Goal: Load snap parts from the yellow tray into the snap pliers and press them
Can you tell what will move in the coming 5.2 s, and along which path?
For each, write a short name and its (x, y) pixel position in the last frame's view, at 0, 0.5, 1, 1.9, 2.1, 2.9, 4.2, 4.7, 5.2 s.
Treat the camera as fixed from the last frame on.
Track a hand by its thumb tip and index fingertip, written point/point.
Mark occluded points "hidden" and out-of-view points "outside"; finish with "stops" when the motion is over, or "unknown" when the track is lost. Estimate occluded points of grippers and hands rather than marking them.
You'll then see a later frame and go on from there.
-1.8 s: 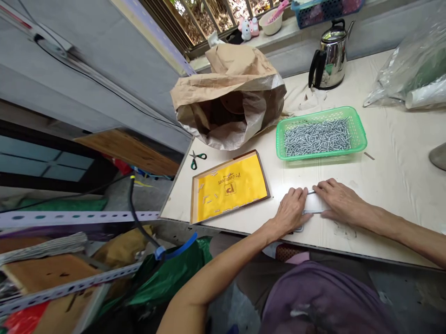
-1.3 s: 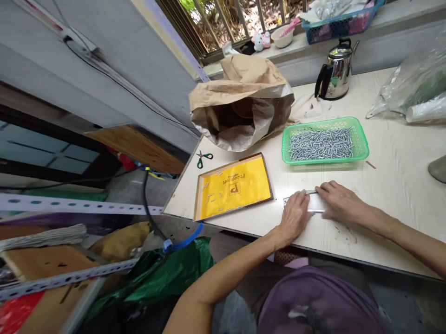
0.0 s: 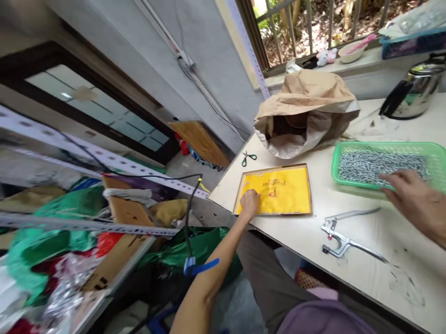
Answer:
silver metal snap pliers: (346, 235) (346, 234) (345, 235) (347, 238) (346, 239) (360, 241) (343, 233) (339, 236) (342, 238)
left hand: (257, 194)/(257, 196) (329, 235)/(324, 236) (328, 242)/(326, 245) (331, 249)/(327, 251) (334, 249)/(327, 252) (357, 248)/(359, 232) unknown
right hand: (384, 188)/(375, 183) (371, 248)/(367, 258) (372, 250)/(364, 256) (356, 254)/(353, 214) (357, 250)/(353, 218) (365, 245)/(360, 233) (319, 236)/(321, 242) unknown

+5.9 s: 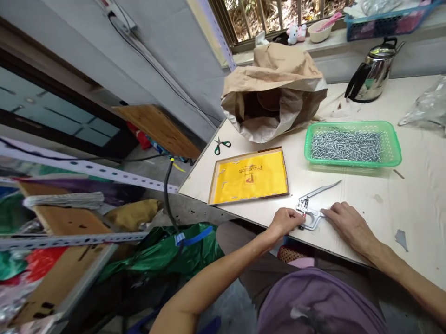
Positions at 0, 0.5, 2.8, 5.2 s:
silver metal snap pliers: (314, 209) (315, 208) (324, 205) (307, 211)
left hand: (308, 217)/(303, 222) (306, 221)/(302, 224) (322, 206)/(321, 199) (260, 172)/(262, 174)
right hand: (332, 214)/(322, 213) (327, 217)/(321, 210) (330, 206)/(330, 201) (330, 216)/(320, 215)

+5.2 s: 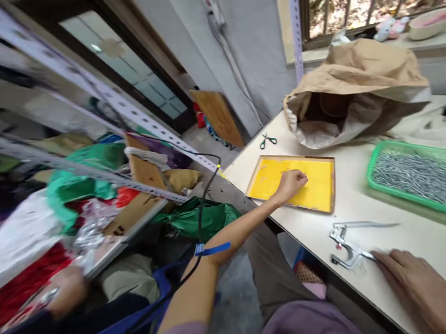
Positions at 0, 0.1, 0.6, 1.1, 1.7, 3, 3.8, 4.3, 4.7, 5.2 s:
silver metal snap pliers: (354, 245) (357, 248) (357, 245) (357, 246) (352, 245) (373, 241) (360, 236) (356, 241) stops
left hand: (306, 182)/(308, 184) (321, 206)/(322, 207) (340, 252)/(338, 254) (337, 255)/(335, 259) (347, 264)/(335, 261) (371, 249)/(372, 238) unknown
right hand: (388, 266)/(370, 257) (384, 264)/(373, 259) (388, 265)/(379, 267) (393, 266)/(381, 270) (370, 259)/(369, 223) (377, 251)/(380, 239) (338, 241)/(339, 248) unknown

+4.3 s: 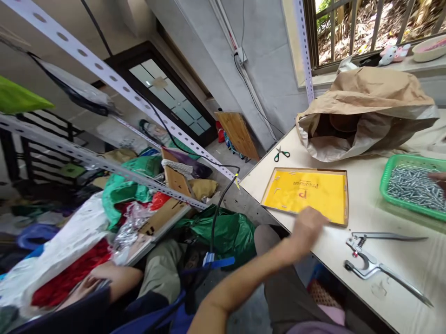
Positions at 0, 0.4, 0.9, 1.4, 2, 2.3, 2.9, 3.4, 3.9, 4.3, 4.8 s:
silver metal snap pliers: (371, 257) (372, 257) (375, 259) (381, 254) (384, 255) (384, 256) (382, 257) (378, 256) (378, 256) (383, 256) (400, 260)
left hand: (311, 214)/(313, 216) (283, 206)/(282, 210) (281, 205)/(280, 209) (298, 208)/(299, 210) (328, 241)/(329, 248) (352, 254)/(348, 254) (368, 264)/(361, 264) (366, 266)/(360, 265) (366, 266)/(361, 266) (382, 271)/(380, 255) (401, 267)/(396, 261)

